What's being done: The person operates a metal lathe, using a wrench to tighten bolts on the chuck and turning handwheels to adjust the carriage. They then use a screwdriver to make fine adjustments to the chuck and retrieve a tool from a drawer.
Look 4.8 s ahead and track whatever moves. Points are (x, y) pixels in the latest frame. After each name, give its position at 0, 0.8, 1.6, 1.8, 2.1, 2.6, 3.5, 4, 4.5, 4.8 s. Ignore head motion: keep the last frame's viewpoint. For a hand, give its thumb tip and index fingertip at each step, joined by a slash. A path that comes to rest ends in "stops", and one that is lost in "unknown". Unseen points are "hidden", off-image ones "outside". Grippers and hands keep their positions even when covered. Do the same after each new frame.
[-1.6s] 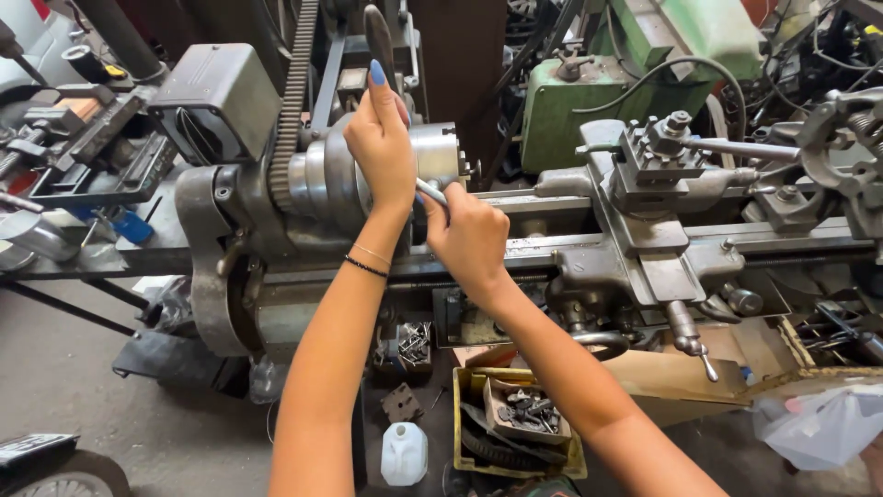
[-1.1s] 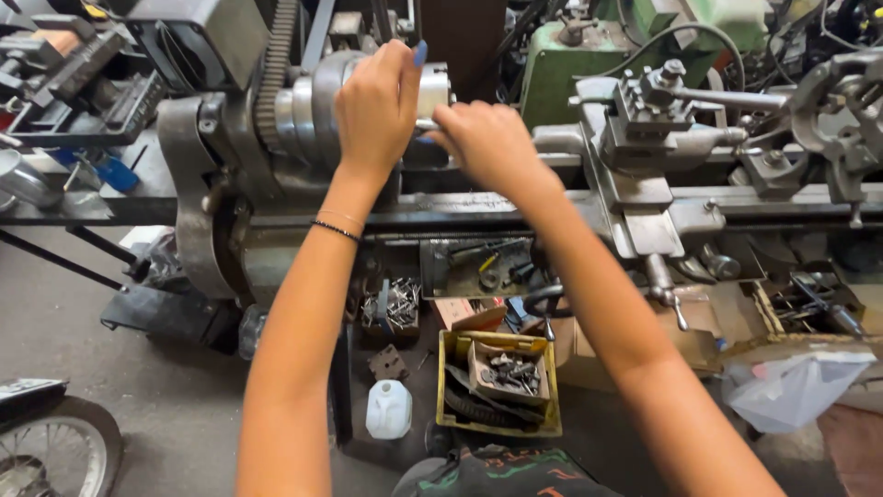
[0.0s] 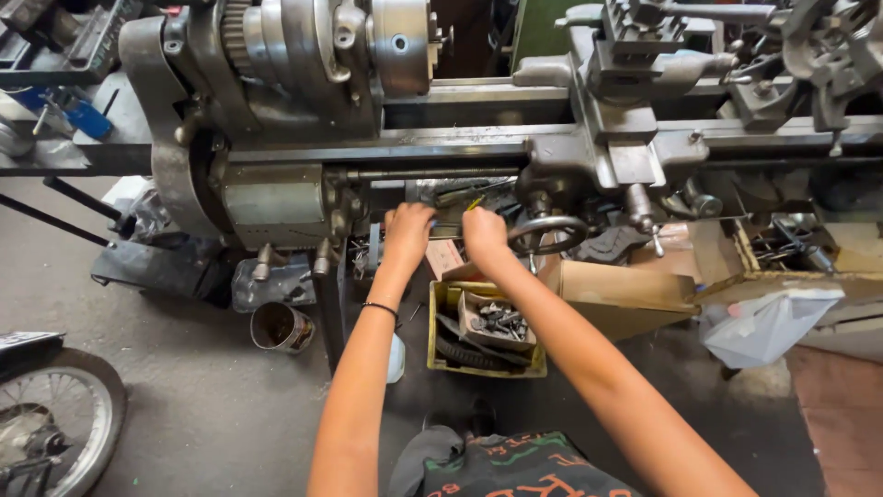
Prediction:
worn wooden tool drawer: (789, 253) (789, 253) (811, 212) (784, 229) (782, 263) (777, 284) (811, 298) (800, 301) (819, 308) (817, 312)
left hand: (434, 222)/(436, 214) (599, 263)/(614, 241) (835, 255)/(838, 236) (814, 250)/(799, 238) (809, 285)/(784, 285) (790, 335)/(776, 323) (795, 359)/(781, 349) (794, 362)/(780, 352) (807, 367)/(790, 358) (801, 371)/(785, 362)
right hand: (476, 222)/(474, 229) (601, 273)/(602, 245) (845, 256)/(847, 237) (832, 248)/(834, 240) (816, 294)/(809, 281) (823, 331)/(815, 317) (878, 361)/(870, 348) (810, 306)/(801, 273) outside/(874, 262) (842, 327)/(836, 327)

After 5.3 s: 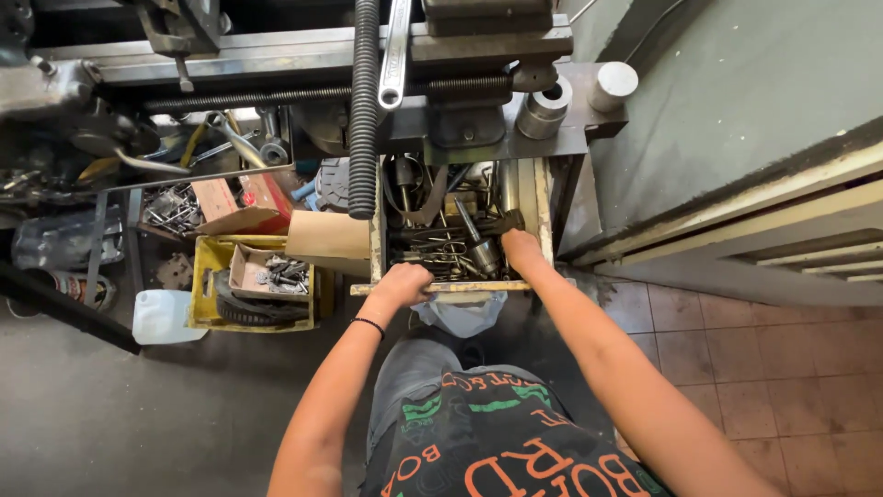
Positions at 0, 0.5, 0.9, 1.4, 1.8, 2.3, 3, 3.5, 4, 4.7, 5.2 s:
brown sandpaper strip: (428, 210) (428, 210) (428, 210) (422, 188) (416, 193) (439, 198) (434, 207) stops
left hand: (431, 298)/(423, 289) (434, 256)/(426, 237) (417, 236)/(416, 216) (417, 189)/(419, 185) (452, 227)/(458, 211) (426, 191)/(426, 180) (404, 227)/(409, 220) (396, 226)/(396, 220) (400, 225)/(403, 216) (399, 225)/(403, 220) (395, 235)/(395, 219)
right hand: (515, 250)/(513, 252) (510, 248)/(510, 247) (505, 217)/(499, 212) (473, 184)/(467, 176) (460, 204)/(468, 187) (477, 197)/(476, 192) (441, 274)/(424, 242) (438, 281)/(418, 277) (434, 283)/(433, 276) (437, 279)/(435, 274) (452, 203)/(455, 202)

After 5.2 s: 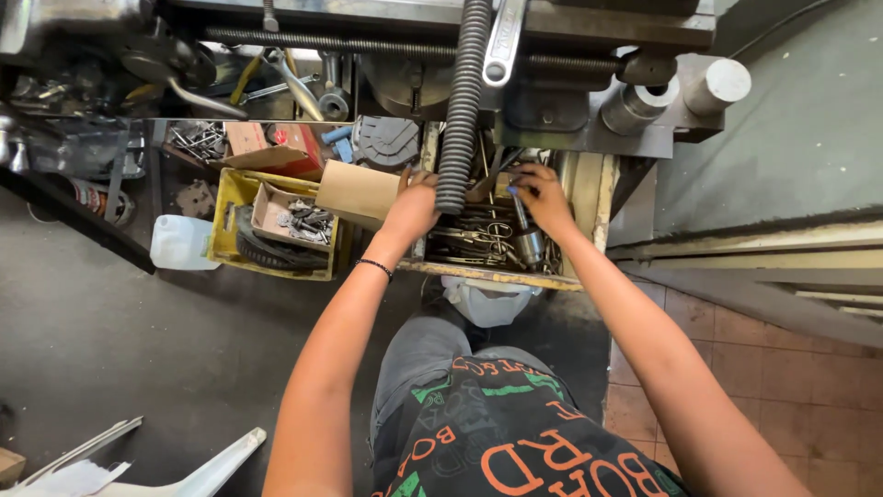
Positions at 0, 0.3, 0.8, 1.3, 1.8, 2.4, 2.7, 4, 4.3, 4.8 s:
worn wooden tool drawer: (510, 221) (510, 221) (515, 228) (522, 227) (532, 194) (536, 161) stops
wide metal tool tray: (204, 87) (204, 87) (204, 87) (204, 87) (204, 87) (204, 87) (204, 87) (132, 118) (136, 123) (160, 135)
left hand: (441, 211)/(444, 193) (444, 210)/(446, 195) (481, 290)/(470, 271) (490, 292)/(476, 273) (497, 218)/(485, 200) (446, 191)/(443, 181) (261, 169)/(244, 152) (196, 186)/(204, 178) (203, 188)/(212, 181) (147, 194)/(154, 182)
right hand: (510, 188)/(513, 187) (475, 245)/(473, 220) (511, 298)/(525, 285) (521, 299)/(534, 287) (533, 223)/(551, 207) (453, 220)/(448, 196) (344, 208)/(317, 174) (254, 204)/(242, 198) (214, 209)/(207, 194) outside

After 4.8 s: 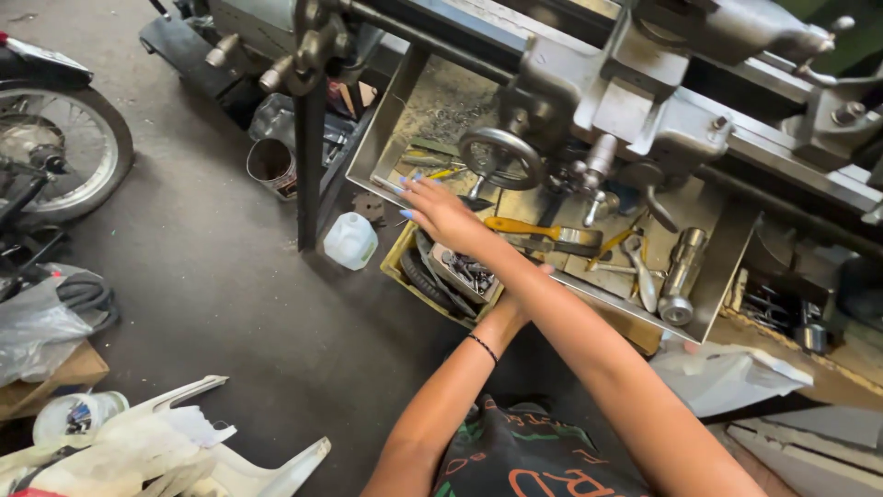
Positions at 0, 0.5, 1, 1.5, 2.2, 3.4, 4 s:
wide metal tool tray: (552, 214) (545, 203) (539, 199) (530, 198) (548, 196) (624, 170) (690, 196)
left hand: (520, 255)/(515, 242) (525, 251)/(519, 240) (551, 264)/(545, 255) (535, 269)/(529, 255) (545, 264)/(545, 256) (602, 205)/(572, 195) outside
right hand: (407, 213)/(399, 195) (452, 241)/(459, 221) (581, 264)/(574, 262) (580, 200)/(603, 193) (556, 272)/(565, 249) (673, 230)/(681, 214) outside

